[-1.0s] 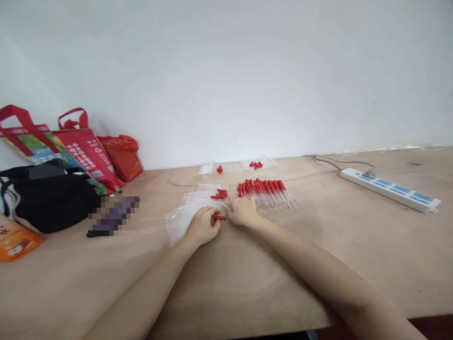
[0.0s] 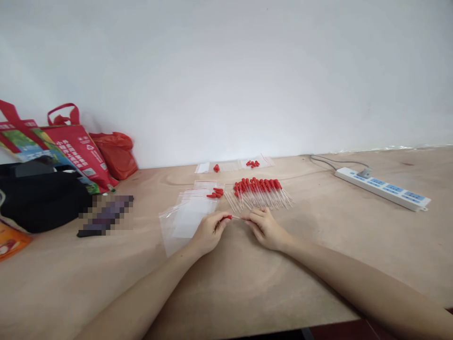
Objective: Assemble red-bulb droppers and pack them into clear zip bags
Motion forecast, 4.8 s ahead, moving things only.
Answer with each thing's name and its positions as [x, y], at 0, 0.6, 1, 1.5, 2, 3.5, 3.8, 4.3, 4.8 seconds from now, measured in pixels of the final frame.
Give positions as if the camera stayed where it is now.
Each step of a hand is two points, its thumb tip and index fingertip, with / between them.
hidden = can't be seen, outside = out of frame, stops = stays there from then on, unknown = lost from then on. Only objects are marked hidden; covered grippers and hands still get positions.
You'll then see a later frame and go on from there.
red rubber bulb: [226, 218] [231, 231] [231, 230] [257, 184] hidden hidden hidden hidden hidden
clear dropper tube: [240, 218] [242, 230] [243, 230] [263, 195] hidden hidden hidden hidden hidden
red rubber bulb: hidden hidden hidden hidden hidden [221, 202] [227, 214] [225, 220] [229, 227]
clear dropper tube: hidden hidden hidden hidden hidden [248, 208] [240, 214] [238, 221] [240, 226]
left hand: [229, 220]/[234, 220] [235, 232]/[236, 236] [237, 231]/[238, 234] [219, 219]/[218, 208] [219, 220]/[219, 212] [219, 204]/[218, 202] [228, 219]/[224, 217] [228, 221]/[232, 220] [231, 227]/[236, 228]
right hand: [248, 223]/[239, 221] [249, 230]/[243, 233] [245, 231]/[240, 235] [257, 187]/[256, 186] [236, 195]/[237, 197] [254, 214]/[255, 219] [247, 220]/[248, 224] [245, 225]/[245, 228] [246, 226]/[245, 229]

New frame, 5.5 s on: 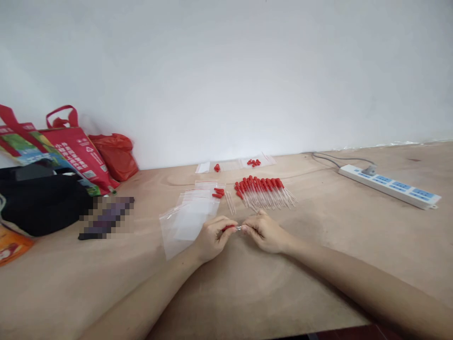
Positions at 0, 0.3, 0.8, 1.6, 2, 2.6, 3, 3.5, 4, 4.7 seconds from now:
red rubber bulb: [230, 228] [231, 200] [233, 191] [235, 190] [235, 190] [235, 190] [235, 190] [235, 190] [235, 190] hidden
clear dropper tube: [241, 228] [242, 207] hidden hidden [241, 201] [241, 201] [241, 201] [241, 201] [241, 201] hidden
red rubber bulb: hidden hidden hidden [220, 193] [217, 192] [228, 217] [227, 222] [231, 230] [231, 236] [231, 189]
clear dropper tube: [232, 201] hidden hidden [232, 197] [255, 208] [241, 219] [240, 222] [242, 229] [243, 233] [238, 198]
left hand: [235, 228]/[239, 228] [218, 218]/[220, 206] [216, 222]/[217, 215] [221, 197]/[222, 197] [216, 194]/[222, 192] [227, 218]/[230, 214] [231, 223]/[235, 222] [235, 232]/[237, 235] [237, 237]/[239, 240] [216, 221]/[210, 207]
right hand: [244, 229]/[246, 239] [243, 209]/[243, 215] [235, 196]/[235, 196] [236, 197]/[240, 201] [259, 211]/[261, 214] [249, 223]/[247, 224] [248, 227]/[246, 228] [249, 227]/[245, 231] [246, 231]/[246, 237] [235, 195]/[237, 195]

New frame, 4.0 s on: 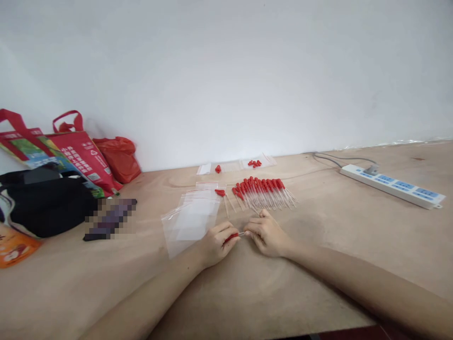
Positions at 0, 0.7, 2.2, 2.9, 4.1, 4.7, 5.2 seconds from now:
red rubber bulb: [231, 236] [232, 190] [232, 191] [232, 191] [232, 191] [232, 191] hidden
clear dropper tube: [243, 233] [239, 199] [239, 202] [239, 202] [239, 202] [239, 202] hidden
red rubber bulb: [222, 192] [222, 192] [220, 188] [225, 218] [230, 233] [228, 222] [231, 189]
clear dropper tube: [231, 203] hidden [258, 212] [242, 219] [245, 231] [242, 226] [235, 198]
left hand: [238, 237]/[240, 240] [217, 221]/[212, 207] [220, 193]/[223, 190] [229, 220]/[224, 216] [236, 234]/[240, 234] [227, 224]/[228, 210] [218, 222]/[212, 211]
right hand: [247, 232]/[247, 238] [236, 195]/[238, 196] [263, 213]/[263, 216] [253, 226]/[248, 226] [253, 229]/[251, 236] [245, 226]/[247, 231] [236, 194]/[238, 192]

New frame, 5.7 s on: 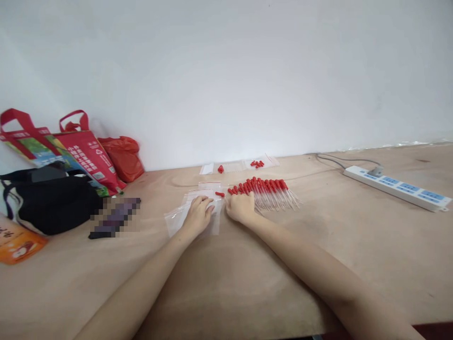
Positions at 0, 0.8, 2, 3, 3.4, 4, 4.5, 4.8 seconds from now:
red rubber bulb: [220, 195] [229, 201] [235, 218] [236, 230] [247, 207] [283, 197] [289, 195] [289, 201]
clear dropper tube: [241, 205] [259, 206] [246, 219] [248, 228] [261, 209] [277, 213] [274, 214] [271, 217]
clear zip bag: hidden hidden [208, 201] [208, 201] [208, 211] [210, 229] [231, 240] [233, 237]
left hand: [212, 205]/[214, 200] [228, 199]/[230, 196] [238, 221]/[241, 220] [243, 231]/[245, 234] [210, 208]/[207, 204] [206, 212]/[206, 206] [239, 248]/[246, 229] [248, 253]/[252, 228]
right hand: [227, 203]/[232, 204] [265, 211]/[261, 211] [253, 224]/[249, 225] [251, 228]/[248, 232] [264, 213]/[256, 213] [277, 203]/[284, 180] [281, 198]/[286, 194] [283, 201]/[289, 200]

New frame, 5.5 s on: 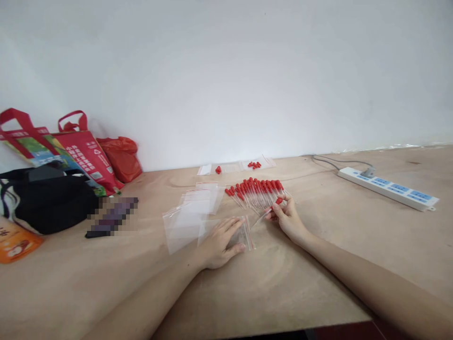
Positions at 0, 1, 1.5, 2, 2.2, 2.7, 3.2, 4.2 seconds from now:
red rubber bulb: [279, 201] [260, 220] [259, 222] [254, 233] stops
clear dropper tube: [262, 218] [246, 231] [242, 229] [239, 238] stops
clear zip bag: [228, 234] [231, 231] [241, 228] stops
red-bulb dropper: hidden hidden hidden [282, 191] [279, 191] [253, 181] [280, 206] [248, 229]
left hand: [243, 248]/[245, 221] [246, 242]/[248, 215] [242, 234]/[245, 214] [231, 245]/[235, 234] [230, 244]/[235, 236] [230, 245]/[237, 231] [229, 242]/[237, 230] [230, 242]/[237, 227]
right hand: [272, 203]/[278, 201] [258, 225]/[263, 219] [259, 229]/[264, 223] [263, 217]/[263, 222] [262, 192]/[260, 194] [250, 173]/[251, 175] [288, 190]/[288, 197] [266, 207]/[262, 206]

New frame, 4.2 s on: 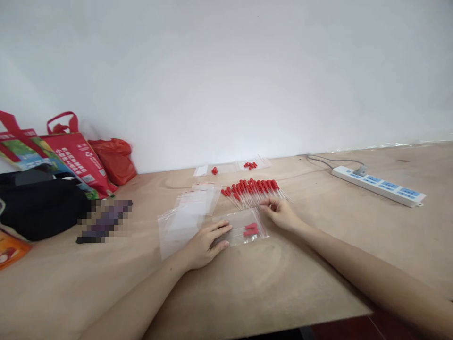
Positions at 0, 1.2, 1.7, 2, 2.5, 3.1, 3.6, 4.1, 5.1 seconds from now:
red-bulb dropper: hidden [270, 207] [243, 226] [241, 225] [241, 225] hidden hidden hidden hidden
red-bulb dropper: hidden hidden hidden [269, 190] [261, 184] [270, 205] [250, 222] [244, 224] [244, 224]
red-bulb dropper: hidden hidden hidden hidden hidden hidden hidden [272, 190] [277, 202]
right hand: [262, 207]/[259, 207] [278, 194]/[279, 200] [255, 223]/[248, 223] [262, 191]/[259, 190] [258, 173]/[259, 175] [277, 194]/[279, 200] [255, 219]/[258, 215] [265, 190]/[263, 191] [285, 190]/[288, 194]

